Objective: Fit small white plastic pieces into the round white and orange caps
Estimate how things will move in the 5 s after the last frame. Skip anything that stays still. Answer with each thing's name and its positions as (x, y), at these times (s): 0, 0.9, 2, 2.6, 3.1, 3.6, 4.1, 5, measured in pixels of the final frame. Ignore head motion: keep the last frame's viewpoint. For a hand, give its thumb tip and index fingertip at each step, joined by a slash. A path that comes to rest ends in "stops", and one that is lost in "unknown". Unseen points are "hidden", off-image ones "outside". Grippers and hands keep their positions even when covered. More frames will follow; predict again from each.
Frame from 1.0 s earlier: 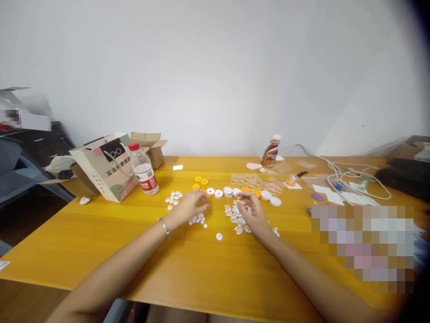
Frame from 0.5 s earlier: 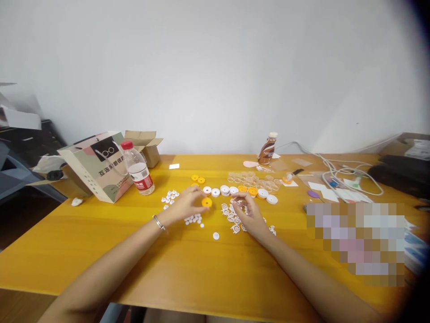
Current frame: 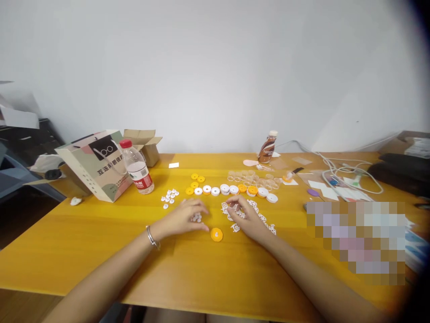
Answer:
orange round cap: (216, 234) (216, 234) (218, 236) (218, 235) (218, 216) (219, 215) (219, 214) (217, 218)
left hand: (207, 228)/(209, 216) (181, 211)/(179, 217) (216, 236)/(215, 235) (216, 237)/(215, 235) (209, 222)/(211, 218) (205, 225)/(205, 228) (196, 216)/(199, 217) (214, 220)/(214, 221)
right hand: (230, 208)/(227, 204) (220, 245)/(216, 230) (216, 242)/(219, 233) (217, 241)/(217, 233) (219, 223)/(218, 213) (219, 221)/(219, 210) (220, 219)/(219, 209) (216, 225)/(215, 213)

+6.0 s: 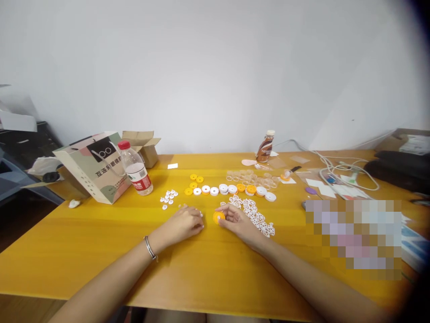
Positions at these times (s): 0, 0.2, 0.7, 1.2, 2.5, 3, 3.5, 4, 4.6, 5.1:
orange round cap: (218, 217) (219, 217) (215, 222) (214, 225) (216, 219) (218, 214) (220, 214) (219, 217) hidden hidden
white round cap: (223, 188) (223, 188) (223, 188) (223, 188) (220, 183) (209, 208) (214, 214) (215, 217) (210, 220) (218, 235)
left hand: (203, 225)/(201, 228) (203, 225)/(203, 225) (208, 216)/(209, 217) (209, 225)/(212, 224) (221, 185)/(223, 179) (208, 210)/(212, 201) (214, 219)/(220, 207) (213, 222)/(219, 210) (211, 229)/(218, 217) (217, 226)/(223, 214)
right hand: (218, 219)/(218, 212) (218, 219)/(218, 211) (216, 224)/(212, 216) (215, 227)/(211, 219) (217, 228)/(214, 213) (217, 220)/(218, 208) (216, 223)/(215, 209) (218, 224)/(216, 213) (221, 219)/(223, 207) (252, 201)/(255, 201)

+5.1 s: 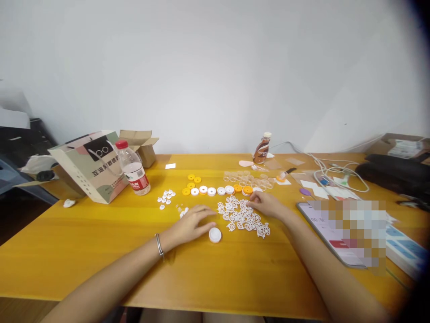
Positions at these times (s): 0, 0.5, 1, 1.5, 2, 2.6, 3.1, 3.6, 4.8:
white patterned plastic piece: hidden hidden hidden hidden (241, 206) (218, 212) (216, 211) (224, 204) (216, 211)
left hand: (214, 226)/(220, 214) (220, 214)/(223, 214) (209, 214)/(210, 215) (208, 215)/(207, 217) (212, 216)/(212, 205) (216, 217)/(219, 209) (216, 217)/(218, 211) (212, 222)/(217, 220) (212, 216)/(218, 208)
right hand: (248, 202)/(251, 202) (235, 207)/(236, 205) (244, 208)/(246, 208) (262, 227)/(264, 224) (241, 204)/(245, 206) (220, 210)/(219, 208) (219, 212)/(219, 207) (226, 204)/(226, 199) (218, 213)/(218, 207)

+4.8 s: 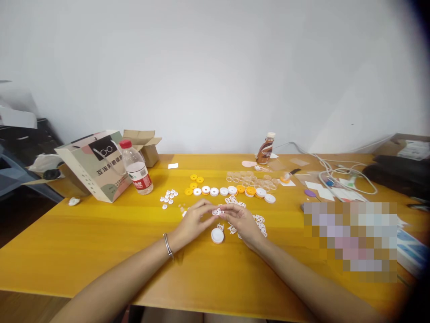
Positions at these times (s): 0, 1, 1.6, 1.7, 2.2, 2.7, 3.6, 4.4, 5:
white round cap: (218, 235) (217, 235) (219, 236) (218, 235) (219, 228) (221, 214) (222, 221) (223, 214) (222, 215)
white patterned plastic piece: (216, 213) (213, 222) (218, 233) (218, 232) (219, 226) (222, 212) hidden hidden hidden
clear plastic lid: hidden hidden hidden hidden hidden (221, 169) (221, 212) (220, 208) (221, 212)
left hand: (216, 216)/(221, 208) (216, 222)/(222, 218) (219, 235)/(225, 232) (220, 236)/(224, 232) (230, 192)/(230, 185) (228, 170)/(227, 165) (220, 211)/(225, 203) (218, 210)/(223, 194) (220, 213)/(223, 204)
right hand: (221, 213)/(221, 207) (221, 237)/(221, 216) (220, 244)/(219, 234) (220, 242)/(219, 233) (220, 237)/(219, 223) (222, 224)/(219, 210) (227, 219)/(224, 223) (224, 217)/(218, 216) (221, 222)/(215, 216)

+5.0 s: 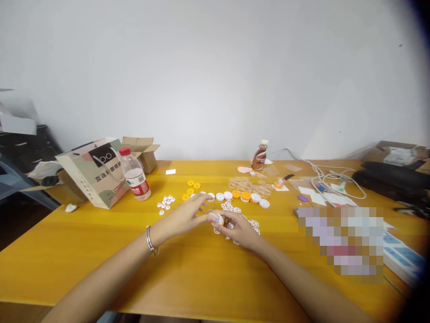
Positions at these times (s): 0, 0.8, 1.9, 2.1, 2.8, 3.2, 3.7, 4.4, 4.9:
white round cap with center hole: (193, 197) (193, 197) (193, 197) (193, 197) (193, 197) (194, 198) (206, 236) stops
small white disc with peg: hidden hidden hidden (168, 201) (188, 220) (206, 237) hidden hidden hidden
left hand: (214, 218)/(217, 209) (216, 225)/(220, 208) (173, 200)/(173, 197) (168, 205)/(168, 203) (209, 232)/(208, 230) (194, 200)/(193, 204) (203, 237)/(207, 241) (175, 210)/(176, 215) (178, 212)/(179, 212)
right hand: (216, 226)/(211, 221) (220, 225)/(217, 221) (280, 177)/(293, 167) (255, 178)/(257, 169) (229, 205)/(224, 198) (229, 205)/(223, 200) (230, 205)/(224, 200) (214, 228)/(214, 226) (210, 240)/(207, 232)

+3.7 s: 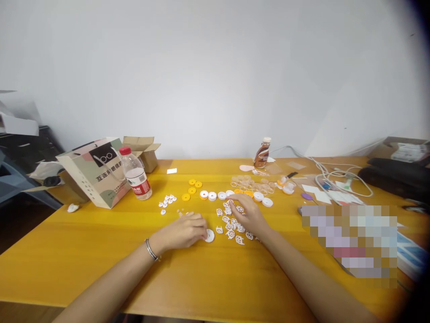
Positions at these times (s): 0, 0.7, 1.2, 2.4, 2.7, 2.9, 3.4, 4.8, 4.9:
white round cap with center hole: (209, 235) (208, 235) (208, 235) (211, 235) (211, 235) (211, 236) (211, 224) (211, 219) (212, 219)
left hand: (205, 236)/(209, 241) (177, 209)/(178, 214) (180, 211)/(181, 212) (210, 236)/(210, 236) (210, 236)/(210, 234) (210, 236)/(209, 235) (209, 225)/(212, 223) stops
right hand: (232, 204)/(226, 199) (217, 228)/(216, 225) (213, 240)/(210, 231) (212, 241)/(211, 235) (212, 242)/(211, 234) (211, 242)/(211, 234) (210, 230)/(208, 219) (213, 227)/(210, 213) (214, 228)/(210, 214)

